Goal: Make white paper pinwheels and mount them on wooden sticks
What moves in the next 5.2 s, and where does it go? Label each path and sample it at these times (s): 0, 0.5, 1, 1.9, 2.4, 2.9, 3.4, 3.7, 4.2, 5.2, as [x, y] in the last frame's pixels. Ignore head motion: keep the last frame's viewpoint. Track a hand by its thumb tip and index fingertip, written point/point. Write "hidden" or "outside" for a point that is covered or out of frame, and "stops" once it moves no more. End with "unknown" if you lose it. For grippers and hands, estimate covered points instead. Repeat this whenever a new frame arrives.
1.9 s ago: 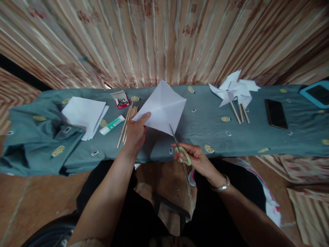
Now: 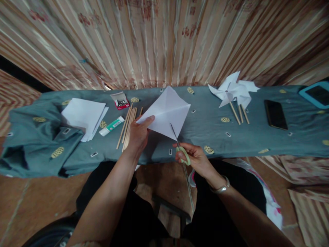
creased white paper square: [166, 113] [168, 114] [169, 115] [171, 116] [171, 116] [170, 115] [173, 118] [173, 118] [173, 118] [156, 117]
scissors with pale green handles: [178, 143] [178, 143] [179, 144] [180, 144] [180, 144] [180, 143] [182, 143] [181, 143] [181, 144] [207, 144]
left hand: [157, 117]/[153, 113] [158, 117]/[154, 115] [160, 119]/[156, 117] [162, 120]/[157, 119] [162, 120]/[157, 120] [162, 119]/[157, 117] [165, 122]/[160, 120] [165, 122]/[160, 120] [164, 122]/[159, 120] [147, 121]/[141, 117]
right hand: [176, 153]/[173, 147] [178, 152]/[175, 145] [177, 151]/[176, 141] [179, 149]/[176, 142] [180, 148]/[176, 142] [180, 150]/[176, 142] [179, 148]/[177, 145] [179, 148]/[178, 145] [178, 148]/[177, 143] [202, 154]/[197, 145]

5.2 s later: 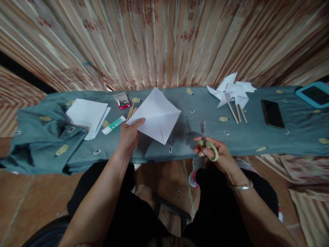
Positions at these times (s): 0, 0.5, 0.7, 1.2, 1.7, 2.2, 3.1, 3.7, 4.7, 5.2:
creased white paper square: [156, 115] [175, 139] [187, 122] [170, 119] [156, 103] [161, 106] [163, 107] [162, 107] [164, 108] [166, 110]
scissors with pale green handles: [205, 141] [201, 132] [207, 127] [190, 124] [178, 148] [176, 147] [176, 146] [175, 146] stops
left hand: [147, 119]/[142, 115] [167, 132]/[164, 129] [165, 124]/[169, 122] [175, 127]/[169, 123] [160, 113]/[154, 111] [165, 116]/[160, 113] [167, 117]/[162, 115] [166, 117]/[161, 115] [165, 119]/[163, 119] [166, 121]/[164, 121]
right hand: [199, 150]/[195, 142] [190, 144]/[192, 133] [193, 134]/[197, 127] [178, 129]/[182, 124] [172, 156]/[171, 150] [171, 155]/[169, 153] [171, 153]/[169, 152] stops

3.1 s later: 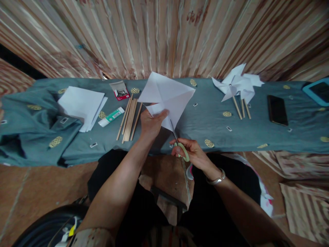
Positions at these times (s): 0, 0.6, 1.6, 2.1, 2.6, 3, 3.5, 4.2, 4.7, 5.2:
creased white paper square: [165, 99] [164, 99] [166, 99] [169, 102] [169, 102] [171, 103] [173, 105] stops
scissors with pale green handles: [177, 141] [176, 140] [177, 140] [178, 139] [178, 138] [179, 137] [180, 136] stops
left hand: [169, 110]/[164, 108] [168, 110]/[163, 107] [166, 112]/[165, 111] [168, 114]/[166, 114] [170, 114]/[166, 113] [172, 116]/[167, 113] [173, 118]/[169, 114] [174, 118]/[169, 116] [175, 119]/[170, 115] [175, 120]/[172, 117]

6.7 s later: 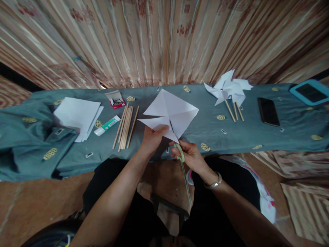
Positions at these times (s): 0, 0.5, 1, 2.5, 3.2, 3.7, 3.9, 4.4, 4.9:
creased white paper square: [168, 115] [168, 114] [168, 116] [172, 118] [156, 108] [163, 115] [155, 110] [152, 104] [156, 106]
scissors with pale green handles: [176, 141] [176, 141] [176, 141] [199, 123] [179, 134] [173, 143] [172, 147] [175, 146] [175, 146]
left hand: [170, 127]/[166, 124] [169, 127]/[166, 125] [169, 127]/[166, 125] [165, 127]/[165, 125] [149, 112]/[147, 106] [157, 114]/[158, 113] [145, 110]/[145, 104] [144, 110]/[145, 104] [149, 112]/[149, 107]
right hand: [169, 150]/[169, 148] [169, 152]/[170, 150] [170, 150]/[169, 150] [184, 127]/[188, 126] [167, 143]/[171, 136] [170, 147]/[167, 151] [168, 152]/[166, 157] [170, 154]/[167, 154] [170, 153]/[167, 153]

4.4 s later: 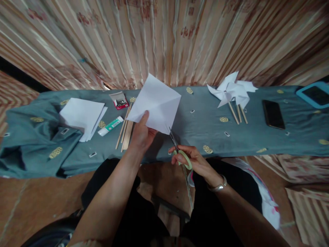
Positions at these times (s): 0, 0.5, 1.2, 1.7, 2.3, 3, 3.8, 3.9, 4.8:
creased white paper square: [155, 105] [159, 107] [160, 109] [160, 109] [159, 108] [164, 112] [163, 111] [164, 112] [167, 113]
left hand: [148, 111]/[149, 105] [152, 113]/[153, 108] [153, 114]/[154, 109] [152, 114]/[153, 108] [151, 114]/[152, 108] [156, 117]/[158, 113] [155, 117]/[157, 112] [156, 116]/[157, 112] [159, 118]/[160, 115]

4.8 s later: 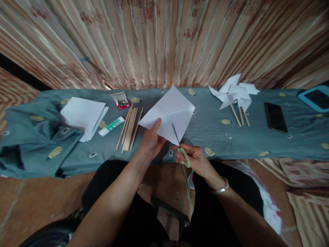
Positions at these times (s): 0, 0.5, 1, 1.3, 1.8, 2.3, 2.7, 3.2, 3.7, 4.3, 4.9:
creased white paper square: [169, 115] [170, 115] [171, 116] [171, 116] [172, 116] [173, 118] [172, 118] [171, 117] [155, 115] [175, 146] [173, 128]
scissors with pale green handles: [180, 146] [180, 146] [181, 145] [182, 145] [181, 144] [181, 144] [181, 145] [180, 145] [182, 156] [206, 137] [201, 127]
left hand: [161, 119]/[162, 116] [162, 120]/[163, 116] [164, 120]/[165, 119] [165, 121]/[166, 120] [164, 122]/[166, 122] [166, 123]/[167, 122] [166, 121]/[166, 122] [164, 122]/[165, 121] [148, 118]/[149, 111] [167, 144]/[168, 141] [180, 137]/[175, 128]
right hand: [175, 154]/[171, 152] [175, 154]/[172, 153] [176, 152]/[176, 153] [176, 152]/[175, 152] [175, 152]/[174, 151] [173, 154]/[175, 154] [173, 153]/[175, 154] [172, 155]/[175, 153] [182, 169]/[179, 165] [194, 148]/[196, 138] [185, 132]/[190, 127]

